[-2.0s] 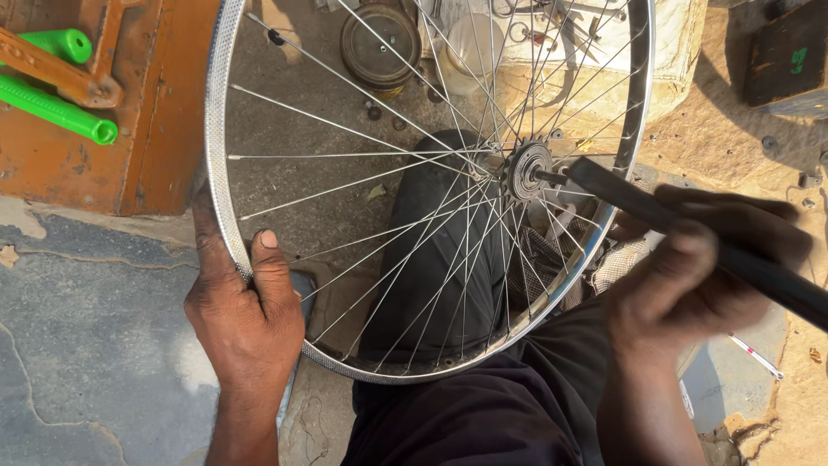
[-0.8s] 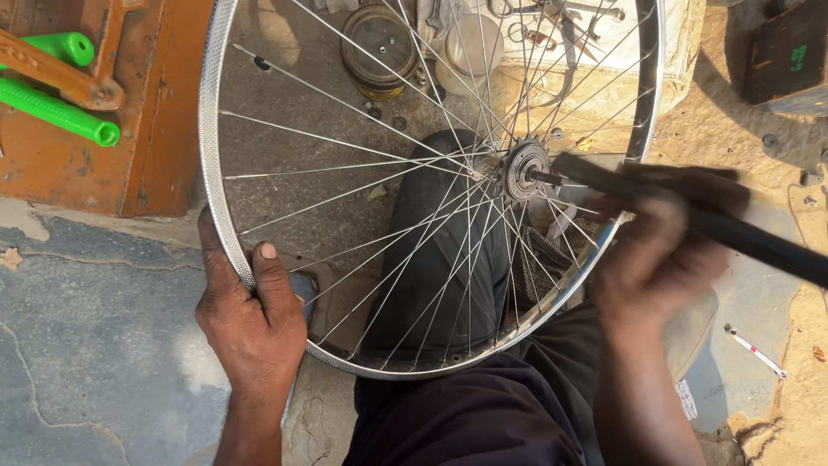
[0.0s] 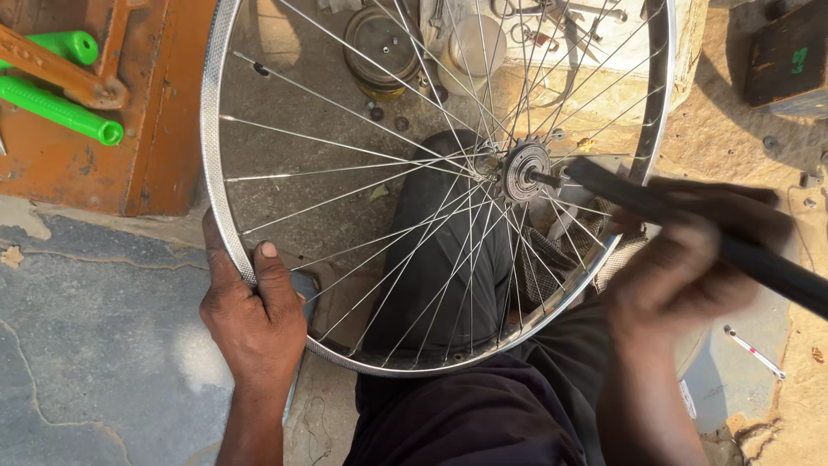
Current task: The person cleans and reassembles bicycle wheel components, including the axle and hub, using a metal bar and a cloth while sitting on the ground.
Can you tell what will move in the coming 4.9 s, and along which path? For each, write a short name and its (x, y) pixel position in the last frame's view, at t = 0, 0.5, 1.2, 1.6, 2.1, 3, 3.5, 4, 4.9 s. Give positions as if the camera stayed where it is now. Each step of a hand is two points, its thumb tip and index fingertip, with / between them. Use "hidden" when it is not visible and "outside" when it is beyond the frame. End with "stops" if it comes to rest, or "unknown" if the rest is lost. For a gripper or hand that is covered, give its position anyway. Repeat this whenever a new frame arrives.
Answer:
long dark metal bar: (724, 243) (732, 237) (686, 199) (691, 193) (701, 236) (692, 244) (691, 215) (718, 238) (693, 287)
left hand: (267, 245)/(211, 208) (314, 315)/(276, 284) (273, 265)/(225, 215) (269, 267)/(223, 219) (268, 268)/(222, 219) (264, 268)/(220, 220) (267, 268)/(223, 222) (268, 266)/(227, 220) (271, 270)/(232, 230)
right hand: (655, 198)/(657, 199) (707, 234)/(721, 210) (645, 183)/(655, 172) (650, 174)/(650, 172) (656, 217)/(665, 196) (632, 209)/(643, 192) (664, 192)/(656, 181) (670, 226)/(679, 195) (623, 220)/(648, 219)

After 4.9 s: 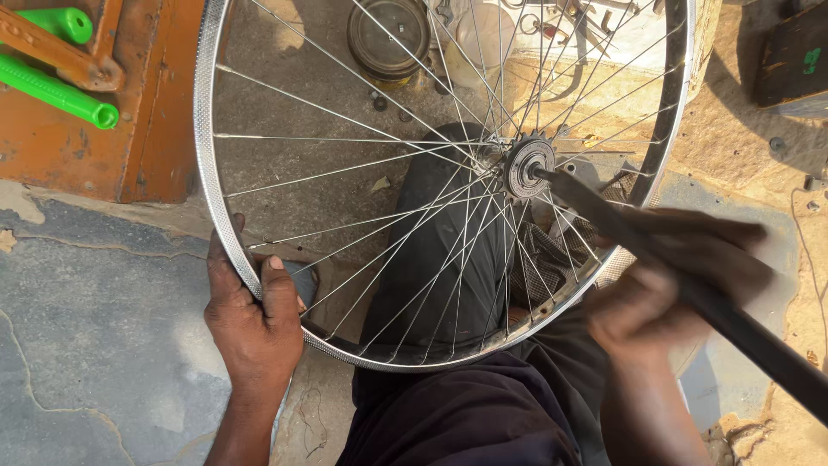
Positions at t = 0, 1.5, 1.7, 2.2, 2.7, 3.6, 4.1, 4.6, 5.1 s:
long dark metal bar: (699, 295) (690, 258) (679, 264) (680, 209) (680, 181) (686, 193) (714, 216) (724, 214) (728, 291)
left hand: (274, 264)/(236, 222) (274, 261)/(233, 217) (273, 261)/(237, 216) (282, 278)/(243, 241) (281, 282)/(243, 246) (284, 284)/(250, 248) (284, 278)/(252, 242) (291, 282)/(256, 248) (311, 304)/(273, 275)
right hand: (631, 225)/(656, 225) (647, 230)/(661, 202) (580, 202)/(598, 192) (649, 190)/(659, 176) (631, 170)/(630, 162) (625, 180)/(630, 173) (674, 194)/(667, 183) (667, 195)/(675, 181) (652, 247)/(683, 228)

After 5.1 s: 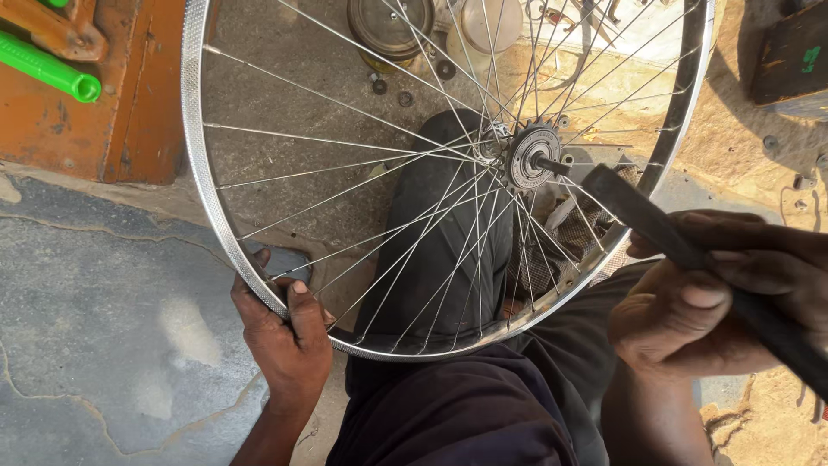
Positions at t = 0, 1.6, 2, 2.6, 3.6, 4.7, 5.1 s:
long dark metal bar: (737, 298) (654, 226) (641, 236) (667, 224) (634, 240) hidden hidden
left hand: (301, 287)/(262, 255) (299, 278)/(263, 244) (293, 274)/(258, 242) (294, 278)/(259, 244) (291, 282)/(260, 251) (291, 278)/(256, 240) (290, 279)/(252, 241)
right hand: (663, 249)/(694, 231) (594, 181)/(593, 180) (611, 198)/(630, 201) (589, 188)/(593, 186) (570, 198)/(579, 191) (560, 223)/(560, 227) (649, 209)/(622, 219)

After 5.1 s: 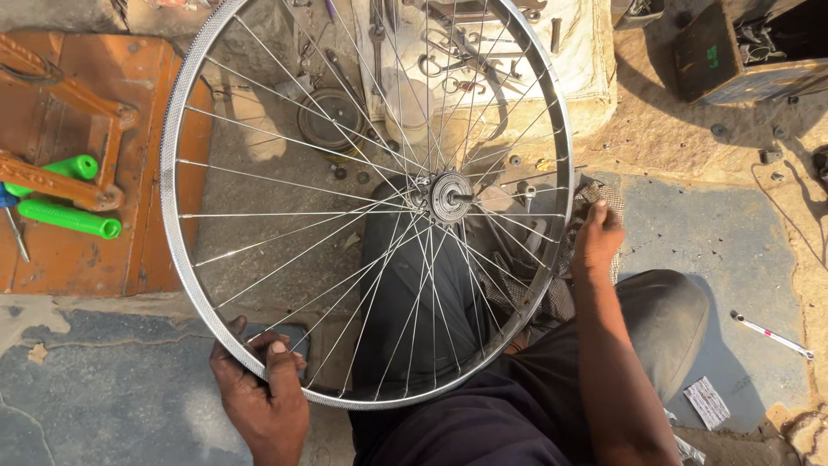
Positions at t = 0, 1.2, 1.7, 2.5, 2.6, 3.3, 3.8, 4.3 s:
silver spoked bicycle wheel: (373, 192) (805, 184) outside outside outside outside (826, 173) (765, 197)
left hand: (278, 346)/(242, 325) (813, 127)/outside (527, 356)/(531, 348) (547, 303)/(541, 288) (548, 274)/(545, 267) (527, 172)/(521, 148) (536, 180)/(527, 156) (537, 183)/(523, 151)
right hand: (595, 192)/(579, 209) (741, 252)/(706, 267) outside/(778, 259) outside/(779, 262) outside/(778, 263) outside/(776, 267) (826, 262)/(767, 267) (707, 263)/(672, 267)

